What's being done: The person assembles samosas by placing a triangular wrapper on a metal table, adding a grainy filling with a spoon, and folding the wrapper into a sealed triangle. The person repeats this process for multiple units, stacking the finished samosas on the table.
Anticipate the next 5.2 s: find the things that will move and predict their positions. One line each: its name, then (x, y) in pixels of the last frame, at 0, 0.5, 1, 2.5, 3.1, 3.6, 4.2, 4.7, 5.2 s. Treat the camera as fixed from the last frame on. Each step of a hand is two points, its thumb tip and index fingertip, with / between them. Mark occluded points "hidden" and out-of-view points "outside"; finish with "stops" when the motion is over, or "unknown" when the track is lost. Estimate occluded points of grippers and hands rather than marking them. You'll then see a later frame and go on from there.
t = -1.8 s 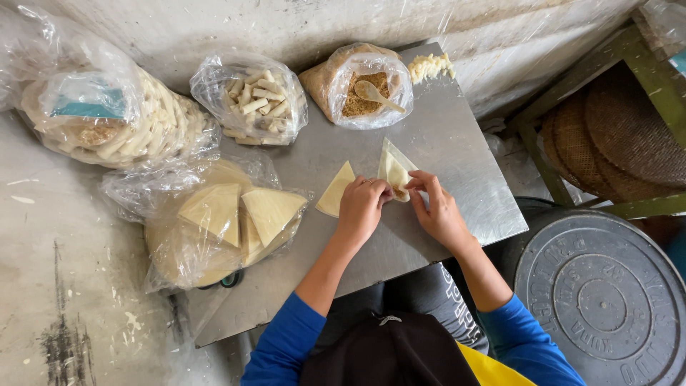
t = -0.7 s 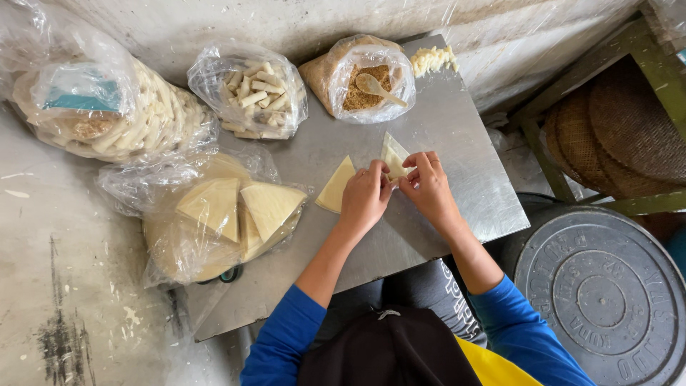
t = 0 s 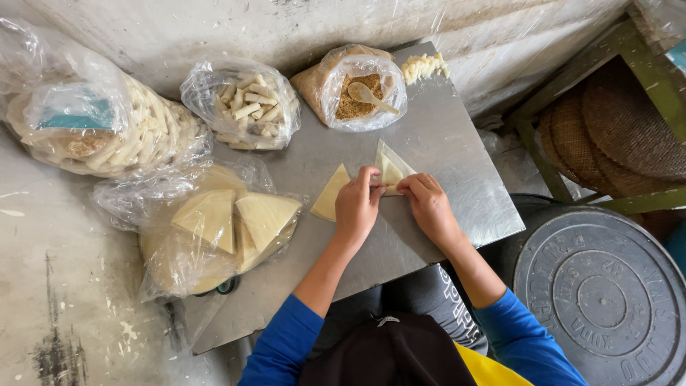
pale pastry wrapper: (391, 179) (393, 180) (390, 175) (395, 161) hidden hidden hidden hidden hidden
plastic spoon: (369, 96) (369, 96) (369, 96) (369, 96) (369, 96) (367, 97) (366, 107) (374, 100) (402, 171)
right hand: (403, 189)/(402, 185) (406, 190)/(403, 186) (399, 181)/(405, 176) (409, 166)/(395, 150) (296, 100)/(291, 85) (386, 111)/(397, 98) (382, 113)/(382, 107) (396, 105)/(395, 100) (429, 167)/(425, 163)

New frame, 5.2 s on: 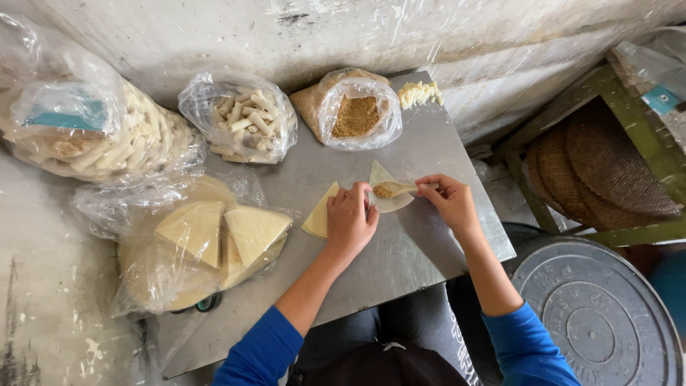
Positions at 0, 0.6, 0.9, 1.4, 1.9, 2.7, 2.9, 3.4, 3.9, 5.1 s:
plastic spoon: (394, 190) (394, 193) (372, 119) (362, 119) stops
left hand: (374, 207)/(370, 191) (372, 207)/(368, 189) (372, 209)/(369, 189) (380, 212)/(371, 189) (380, 213)/(378, 206) (378, 201)/(374, 199) (376, 199)/(372, 194) (381, 203)/(375, 199) (376, 200)/(374, 193) (380, 206)/(379, 196)
right hand: (420, 187)/(417, 182) (429, 195)/(427, 194) (396, 127)/(396, 121) (400, 187)/(405, 180) (389, 184)/(389, 170) (382, 194)/(385, 183) (382, 196)/(382, 181) (395, 189)/(393, 185) (395, 186)/(396, 177) (389, 189)/(385, 180)

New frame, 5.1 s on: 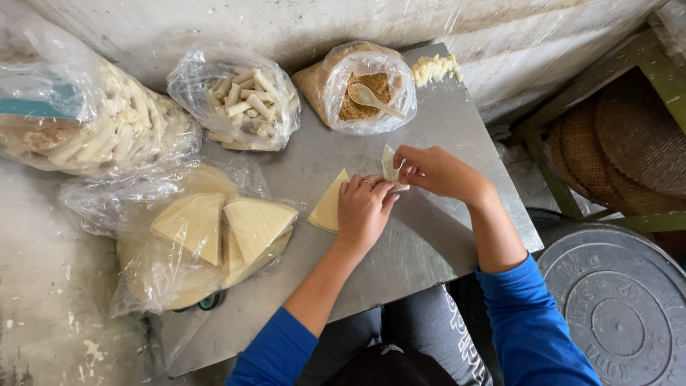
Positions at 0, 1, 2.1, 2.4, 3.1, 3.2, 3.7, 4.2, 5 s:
thin translucent pastry wrapper: (392, 173) (392, 173) (392, 167) (386, 165) (387, 151) (385, 148) (388, 146) (302, 63) hidden
small stack of triangular wrappers: (329, 204) (329, 204) (329, 204) (329, 204) (329, 204) (329, 204) (329, 204) (351, 202) (360, 168)
left hand: (393, 195)/(391, 185) (391, 186)/(382, 189) (379, 177)/(365, 154) (376, 173)/(360, 151) (374, 174)/(353, 154) (373, 175)/(354, 154) (366, 166)/(350, 150) (345, 197)/(331, 186) (329, 153)/(343, 143)
right hand: (402, 177)/(398, 167) (406, 177)/(406, 176) (417, 175)/(393, 169) (415, 175)/(386, 148) (414, 163)/(388, 144) (413, 163)/(387, 140) (400, 148)/(400, 136) (325, 79)/(327, 71) (373, 175)/(368, 165)

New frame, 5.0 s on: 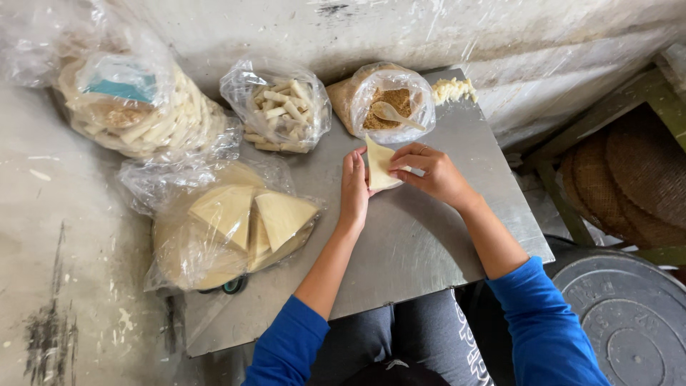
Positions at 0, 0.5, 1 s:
small stack of triangular wrappers: (381, 170) (384, 174) (363, 159)
single triangular pastry wrapper: (379, 162) (385, 165) (456, 124)
left hand: (354, 154)/(366, 147) (364, 155)/(367, 144) (359, 160)/(338, 137)
right hand: (394, 174)/(391, 165) (399, 182)/(396, 174) (460, 121)/(462, 121)

